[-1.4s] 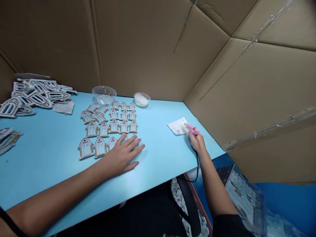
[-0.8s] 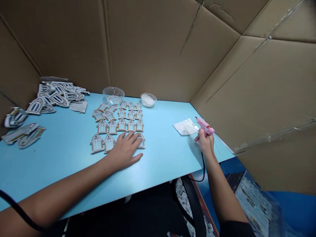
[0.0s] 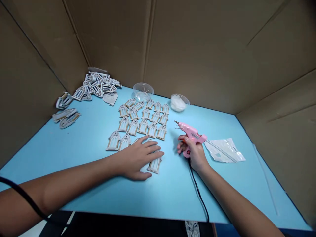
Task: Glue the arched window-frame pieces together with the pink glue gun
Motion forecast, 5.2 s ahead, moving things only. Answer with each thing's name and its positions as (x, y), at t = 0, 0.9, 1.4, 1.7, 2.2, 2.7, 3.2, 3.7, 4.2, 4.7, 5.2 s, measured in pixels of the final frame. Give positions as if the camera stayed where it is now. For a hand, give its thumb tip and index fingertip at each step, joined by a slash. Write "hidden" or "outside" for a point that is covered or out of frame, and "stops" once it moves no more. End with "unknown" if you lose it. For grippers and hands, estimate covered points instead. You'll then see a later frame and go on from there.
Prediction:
pink hot glue gun: (191, 134) (191, 135) (190, 135) (187, 140) (180, 156) (181, 159) stops
white and gold arched window piece: (155, 164) (154, 150) (155, 156) (153, 147) (153, 145) (154, 147) stops
left hand: (151, 175)/(163, 156) (155, 162)/(156, 141) (153, 167)/(159, 148) (153, 159)/(153, 135) (154, 156)/(154, 132) (156, 159)/(156, 133) (157, 159)/(157, 134) (157, 160)/(158, 137) stops
right hand: (183, 136)/(179, 139) (183, 138)/(179, 141) (183, 137)/(179, 142) (175, 145)/(178, 149) (170, 158)/(174, 163) (171, 161)/(176, 166) (172, 160)/(179, 166) (171, 162)/(179, 167) stops

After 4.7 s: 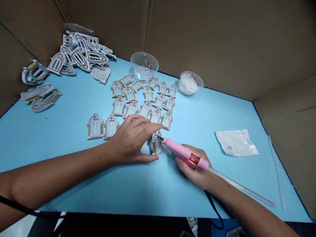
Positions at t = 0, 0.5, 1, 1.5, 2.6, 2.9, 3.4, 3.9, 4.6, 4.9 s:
right hand: (177, 157)/(186, 163) (178, 157)/(189, 165) (178, 159)/(189, 165) (179, 159)/(188, 165) (180, 157)/(188, 165) (180, 158)/(188, 164) (181, 158)/(187, 164) (181, 158)/(184, 164) (182, 160)/(184, 164) (184, 161)/(185, 164)

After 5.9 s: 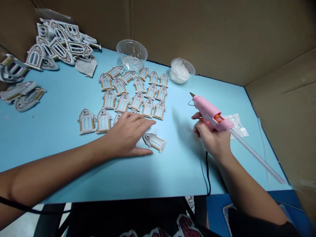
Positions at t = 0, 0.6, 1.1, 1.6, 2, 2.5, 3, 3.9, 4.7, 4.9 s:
pink hot glue gun: (211, 114) (210, 114) (233, 110) (233, 112) (224, 111) (204, 118) (193, 134) (183, 146) stops
white and gold arched window piece: (155, 142) (155, 142) (155, 142) (155, 142) (155, 142) (151, 141) (150, 135) (153, 134) stops
left hand: (152, 151)/(155, 125) (127, 100)/(123, 105) (142, 123)/(142, 119) (132, 101)/(132, 102) (123, 91)/(109, 101) (148, 160)/(142, 134) (149, 146)/(153, 121) (155, 144)/(157, 122) stops
right hand: (197, 126)/(193, 119) (197, 124)/(194, 118) (206, 121)/(205, 118) (205, 123)/(203, 119) (198, 121)/(198, 121) (187, 129)/(188, 123) (178, 140)/(182, 142) (174, 149)/(179, 153) (173, 149)/(181, 154) (174, 149)/(183, 154)

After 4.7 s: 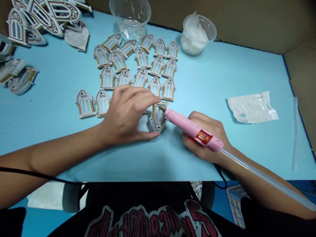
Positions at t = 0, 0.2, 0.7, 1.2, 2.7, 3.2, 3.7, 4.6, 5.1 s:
left hand: (161, 129)/(164, 102) (161, 129)/(163, 100) (161, 130)/(164, 103) (162, 131)/(166, 103) (161, 128)/(165, 100) (160, 128)/(162, 101) (160, 129)/(158, 100) (161, 131)/(157, 99) (161, 128)/(159, 101)
right hand: (182, 134)/(192, 139) (183, 134)/(193, 139) (184, 133)/(195, 140) (184, 134)/(196, 141) (186, 134)/(186, 137) stops

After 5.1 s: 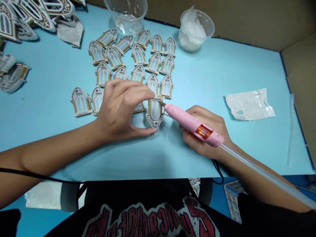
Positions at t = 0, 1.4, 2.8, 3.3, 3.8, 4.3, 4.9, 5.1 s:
pink hot glue gun: (194, 125) (192, 125) (214, 88) (211, 89) (218, 89) (211, 91) (207, 104) (211, 100)
white and gold arched window piece: (156, 113) (155, 112) (156, 129) (159, 129) (225, 76) (281, 59) stops
white and gold arched window piece: hidden hidden (136, 97) (136, 97) (136, 97) (142, 109) (143, 113) (144, 117)
left hand: (159, 126)/(155, 97) (160, 128)/(154, 98) (154, 144)/(160, 113) (146, 155)/(128, 157) (153, 134)/(167, 113) (146, 119)/(143, 107) (142, 128)/(147, 94) (141, 134)/(149, 99)
right hand: (184, 130)/(184, 132) (182, 131)/(183, 132) (207, 105)/(204, 100) (203, 105)/(201, 99) (206, 105)/(204, 98) (201, 107)/(201, 102) (195, 113)/(195, 111) (194, 113)/(191, 104)

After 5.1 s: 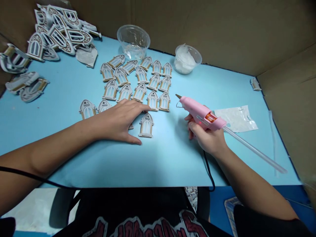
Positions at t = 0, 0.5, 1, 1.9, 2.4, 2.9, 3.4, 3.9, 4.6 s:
pink hot glue gun: (202, 114) (192, 119) (178, 135) (180, 140) stops
white and gold arched window piece: (146, 126) (146, 126) (143, 120) (146, 126) stops
left hand: (141, 142)/(150, 111) (140, 142)/(149, 114) (142, 133)/(145, 101) (146, 140)/(151, 108) (148, 140)/(152, 110) (148, 139)/(154, 108) (148, 137)/(155, 110) (148, 140)/(155, 110) (148, 140)/(153, 106)
right hand: (188, 125)/(186, 117) (181, 128)/(179, 121) (172, 139)/(171, 141) (172, 144)/(175, 149) (174, 143)/(179, 150) (173, 143)/(176, 150) (172, 144)/(179, 150) (173, 144)/(181, 151) (174, 144)/(178, 149)

